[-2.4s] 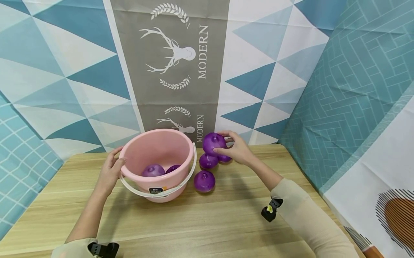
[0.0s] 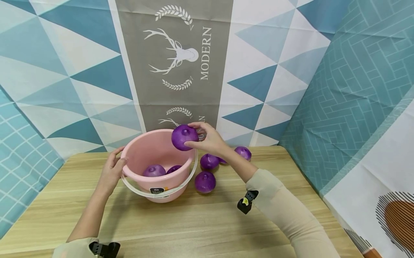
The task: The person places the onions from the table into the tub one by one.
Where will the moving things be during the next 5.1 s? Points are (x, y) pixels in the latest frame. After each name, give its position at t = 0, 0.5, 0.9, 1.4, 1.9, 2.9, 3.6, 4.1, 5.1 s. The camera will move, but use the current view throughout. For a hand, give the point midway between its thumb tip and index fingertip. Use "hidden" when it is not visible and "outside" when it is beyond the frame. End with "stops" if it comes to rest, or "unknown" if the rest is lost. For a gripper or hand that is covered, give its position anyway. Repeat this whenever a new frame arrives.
purple onion: (184, 138) (179, 138) (175, 137) (169, 138) (165, 139) (157, 143) (155, 146) (157, 148) (166, 160)
right hand: (183, 135) (177, 135) (173, 134) (166, 134) (162, 135) (153, 140) (150, 142) (150, 145) (168, 135)

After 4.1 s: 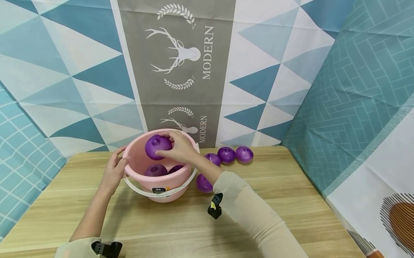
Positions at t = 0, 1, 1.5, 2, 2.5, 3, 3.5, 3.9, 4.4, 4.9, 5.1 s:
purple onion: (158, 148) (168, 160) stops
right hand: (152, 145) (169, 135) (186, 137) (196, 143) (204, 151) (209, 163) (211, 170) (213, 174) (210, 178) (207, 180) (207, 180)

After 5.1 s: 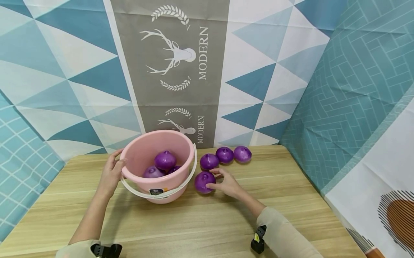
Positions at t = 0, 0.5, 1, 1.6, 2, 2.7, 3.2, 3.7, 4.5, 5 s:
purple onion: (205, 183) (205, 182) (204, 183) (206, 181) (208, 179) (214, 172) (217, 166) (218, 161) (214, 151) (211, 148)
right hand: (204, 180) (204, 180) (203, 180) (205, 179) (208, 177) (215, 170) (218, 165) (218, 159) (214, 149) (211, 146)

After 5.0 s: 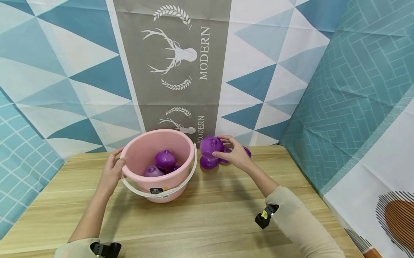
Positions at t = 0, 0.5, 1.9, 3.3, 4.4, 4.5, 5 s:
purple onion: (212, 148) (208, 144) (194, 139) (178, 138) (169, 139) (168, 139) (163, 140)
right hand: (212, 145) (209, 141) (194, 136) (178, 135) (168, 136) (167, 136) (162, 137)

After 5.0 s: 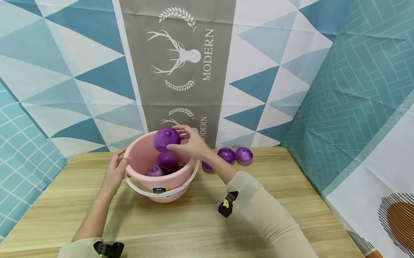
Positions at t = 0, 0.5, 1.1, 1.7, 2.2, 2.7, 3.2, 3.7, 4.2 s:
purple onion: (166, 140) (161, 142) (158, 144) (155, 145) (154, 149) (150, 169) stops
right hand: (166, 137) (159, 139) (156, 141) (152, 142) (151, 143) (153, 142) (170, 136) (189, 135) (201, 140)

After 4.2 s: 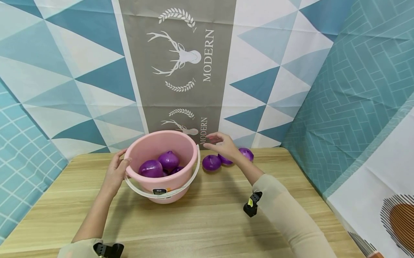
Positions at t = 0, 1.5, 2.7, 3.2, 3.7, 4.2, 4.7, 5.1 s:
purple onion: (212, 163) (212, 163) (212, 161) (213, 161) (215, 157) (217, 156) (219, 155) (219, 152)
right hand: (202, 141) (209, 157) (207, 161) (208, 161) (211, 158) (213, 157) (216, 155) (216, 153)

